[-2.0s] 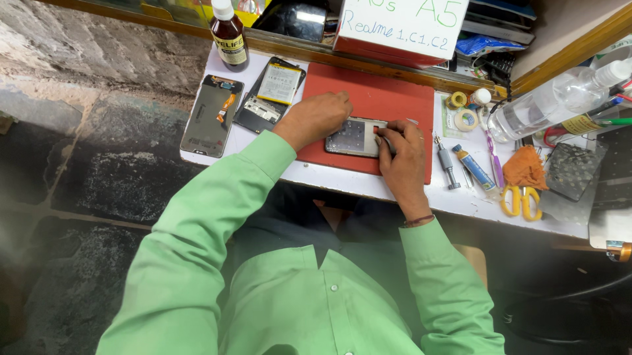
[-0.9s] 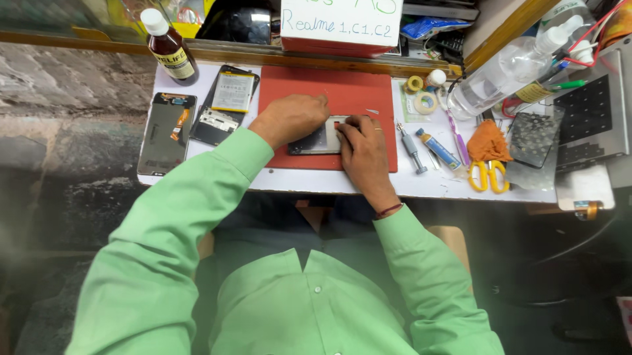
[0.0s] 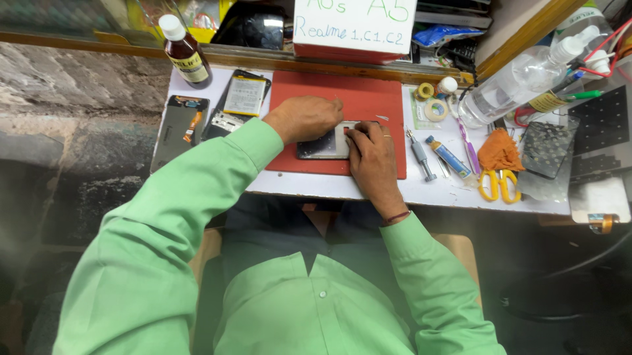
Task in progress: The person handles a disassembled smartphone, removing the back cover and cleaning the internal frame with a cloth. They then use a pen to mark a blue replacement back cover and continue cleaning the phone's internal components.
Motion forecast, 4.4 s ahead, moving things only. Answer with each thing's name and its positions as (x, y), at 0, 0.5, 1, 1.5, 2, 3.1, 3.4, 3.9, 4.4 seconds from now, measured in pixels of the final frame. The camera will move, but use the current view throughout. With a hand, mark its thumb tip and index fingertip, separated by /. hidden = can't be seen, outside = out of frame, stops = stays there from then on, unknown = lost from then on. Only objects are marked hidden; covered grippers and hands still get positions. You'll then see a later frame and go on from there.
left hand: (328, 119)/(326, 118) (325, 119)/(324, 113) (327, 110)/(322, 107) (334, 89)/(327, 90) (343, 120)/(341, 117) (336, 118)/(337, 114) (334, 113)/(331, 110) (319, 87)/(316, 87) (337, 116)/(331, 106)

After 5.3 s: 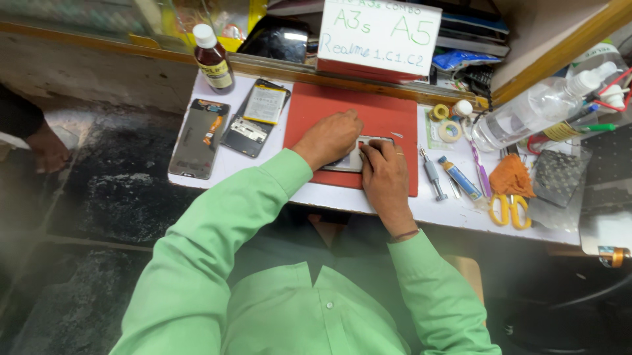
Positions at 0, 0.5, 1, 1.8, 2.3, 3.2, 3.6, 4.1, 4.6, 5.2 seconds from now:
left hand: (352, 136)/(351, 134) (352, 136)/(353, 132) (339, 125)/(336, 123) (295, 87)/(287, 78) (295, 90)/(293, 90) (292, 165)/(295, 162) (303, 169)/(290, 166) (303, 158)/(301, 154) (300, 144)/(275, 110) (323, 179)/(327, 129)
right hand: (363, 156)/(363, 147) (364, 155)/(363, 147) (362, 155)/(362, 148) (429, 174)/(436, 164) (457, 167)/(465, 159) (297, 191)/(292, 177) (335, 202)/(335, 190) (405, 198)/(414, 191) (445, 222)/(457, 207) (379, 176)/(405, 130)

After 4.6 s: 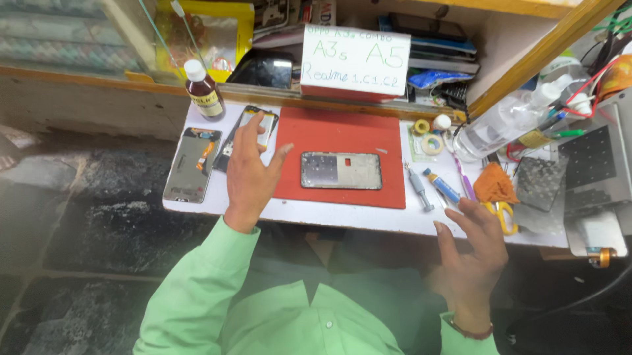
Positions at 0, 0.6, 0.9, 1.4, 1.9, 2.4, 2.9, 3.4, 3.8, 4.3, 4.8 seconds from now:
gray and black phone frame: (341, 171) (348, 166) (352, 160) (345, 162) (341, 157) (339, 157) (340, 159) (341, 157) (342, 157) (340, 153) (337, 153)
blue glue tube: (443, 188) (443, 188) (443, 188) (443, 188) (443, 188) (443, 188) (468, 173) (458, 181) stops
small metal blade: (382, 151) (382, 151) (382, 151) (382, 151) (382, 151) (382, 151) (382, 151) (394, 143) (404, 136) (362, 128) (350, 128)
left hand: (292, 152)/(266, 120) (316, 186)/(319, 136) (315, 170)/(313, 125) (315, 154)/(311, 144) (310, 149)/(311, 138) (307, 144)/(310, 142) (304, 160)/(307, 141) (305, 171)/(305, 137) (305, 163)/(304, 142) (305, 157)/(302, 148) (302, 149)/(300, 151)
right hand: (438, 225)/(449, 210) (372, 181)/(396, 135) (384, 166)/(396, 141) (426, 168)/(439, 153) outside (470, 201)/(476, 190) (460, 178)/(464, 168) (392, 142)/(390, 143) (396, 134)/(397, 135) (364, 130)/(366, 125) (352, 131)/(352, 123)

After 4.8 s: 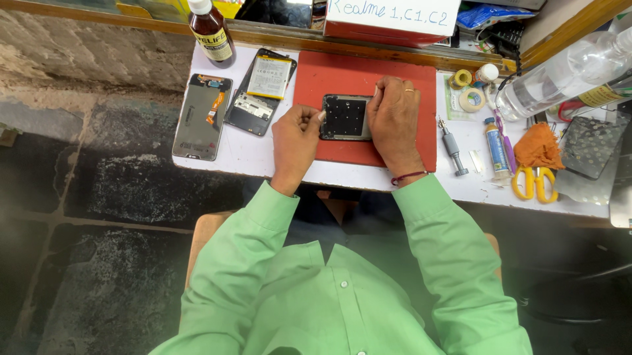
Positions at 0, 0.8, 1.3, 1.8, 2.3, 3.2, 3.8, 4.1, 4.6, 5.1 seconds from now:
small metal blade: (376, 90) (377, 88) (396, 98) (381, 119) (380, 121) (364, 120) hidden hidden hidden (409, 104)
left hand: (323, 113)/(320, 116) (304, 96)/(303, 90) (337, 109)/(337, 97) (346, 105)/(342, 104) (353, 108)/(351, 106) (339, 156)/(322, 105) (341, 150)/(324, 97) stops
right hand: (379, 93)/(379, 84) (379, 92)/(381, 83) (397, 95)/(399, 94) (383, 126)/(384, 116) (383, 125)/(384, 117) (366, 119)/(366, 115) (336, 102)/(337, 99) (335, 102)/(336, 99) (349, 105)/(349, 100) (412, 102)/(413, 100)

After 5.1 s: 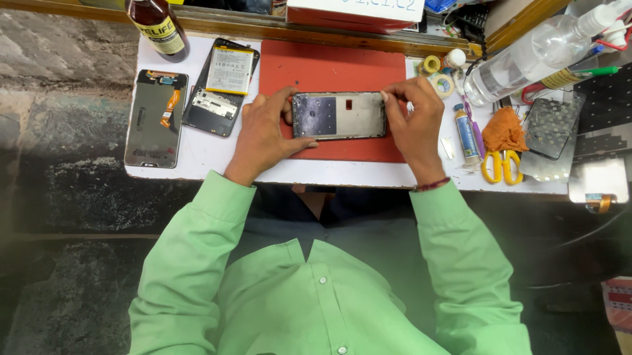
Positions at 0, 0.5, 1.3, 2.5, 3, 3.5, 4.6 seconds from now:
small metal blade: (383, 96) (427, 126) hidden hidden hidden hidden hidden
left hand: (315, 148)/(296, 91) (317, 151)/(299, 99) (368, 100)/(368, 101) (366, 98)/(368, 96) (369, 98)/(368, 90) (370, 90)/(363, 87) (391, 83)/(388, 84)
right hand: (386, 93)/(387, 91) (428, 128)/(432, 127) (421, 141)/(423, 132) (399, 135)/(407, 125) (373, 134)/(404, 99) (372, 136)/(406, 97) (375, 137)/(396, 106)

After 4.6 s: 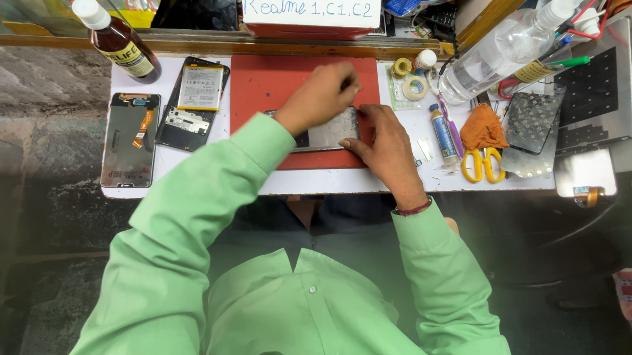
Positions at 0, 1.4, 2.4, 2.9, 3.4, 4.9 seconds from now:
gray and black phone frame: (314, 133) (312, 137) (314, 132) (310, 130) (316, 129) (279, 98)
left hand: (357, 87)/(354, 89) (351, 105)/(349, 98) (313, 104)/(312, 117) (291, 189)/(275, 185) (347, 130)/(343, 101) (261, 49)/(260, 54)
right hand: (344, 143)/(362, 110) (342, 143)/(361, 108) (343, 143)/(373, 99) (386, 160)/(390, 153) (357, 141)/(368, 127) unknown

